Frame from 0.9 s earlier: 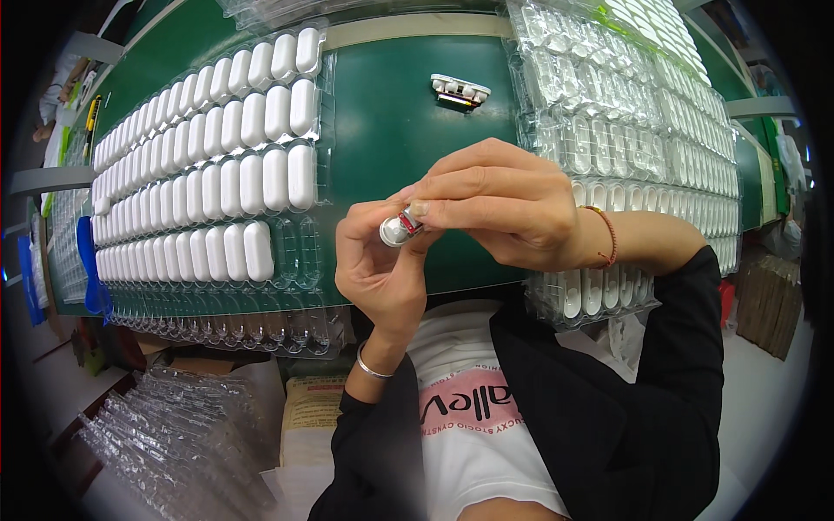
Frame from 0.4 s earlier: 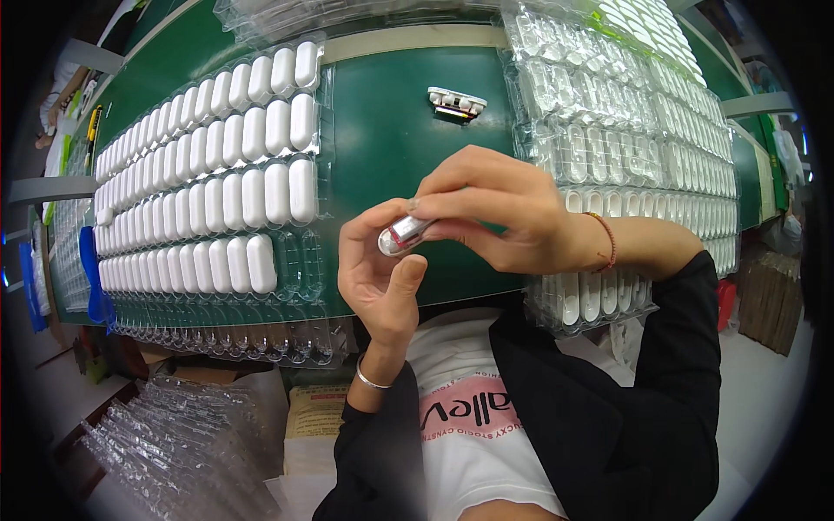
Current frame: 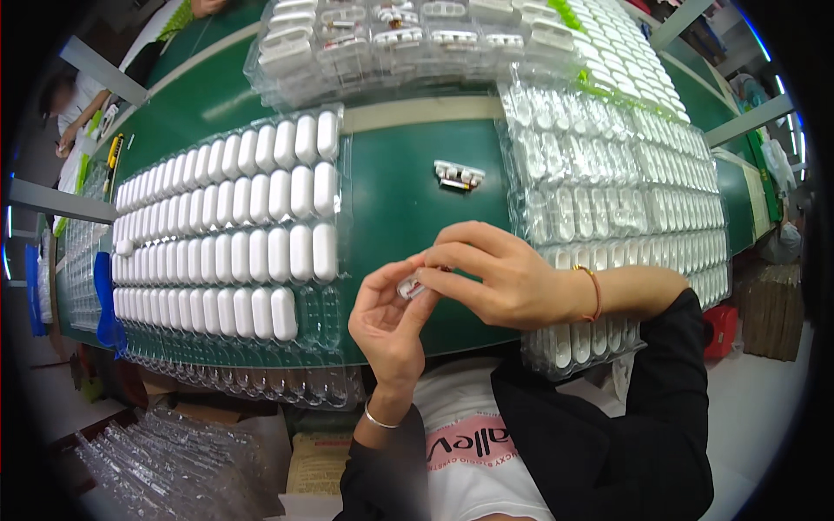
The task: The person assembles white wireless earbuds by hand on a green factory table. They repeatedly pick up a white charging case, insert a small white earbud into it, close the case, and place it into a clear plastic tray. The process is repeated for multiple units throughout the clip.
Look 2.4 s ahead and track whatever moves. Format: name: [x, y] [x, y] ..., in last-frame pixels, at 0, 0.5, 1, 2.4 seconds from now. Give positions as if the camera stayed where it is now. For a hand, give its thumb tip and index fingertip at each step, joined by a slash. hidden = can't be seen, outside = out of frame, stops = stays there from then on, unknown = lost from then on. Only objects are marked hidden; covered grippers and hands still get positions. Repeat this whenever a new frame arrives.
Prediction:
white charging case insert with battery: [413, 285] [433, 136] [496, 4] hidden
left hand: [431, 290]/[406, 261] [437, 266]/[417, 232] [448, 274]/[443, 250] [443, 281]/[402, 244]
right hand: [455, 292]/[438, 275] [465, 139]/[456, 127] [503, 10]/[502, 6] [445, 210]/[444, 232]

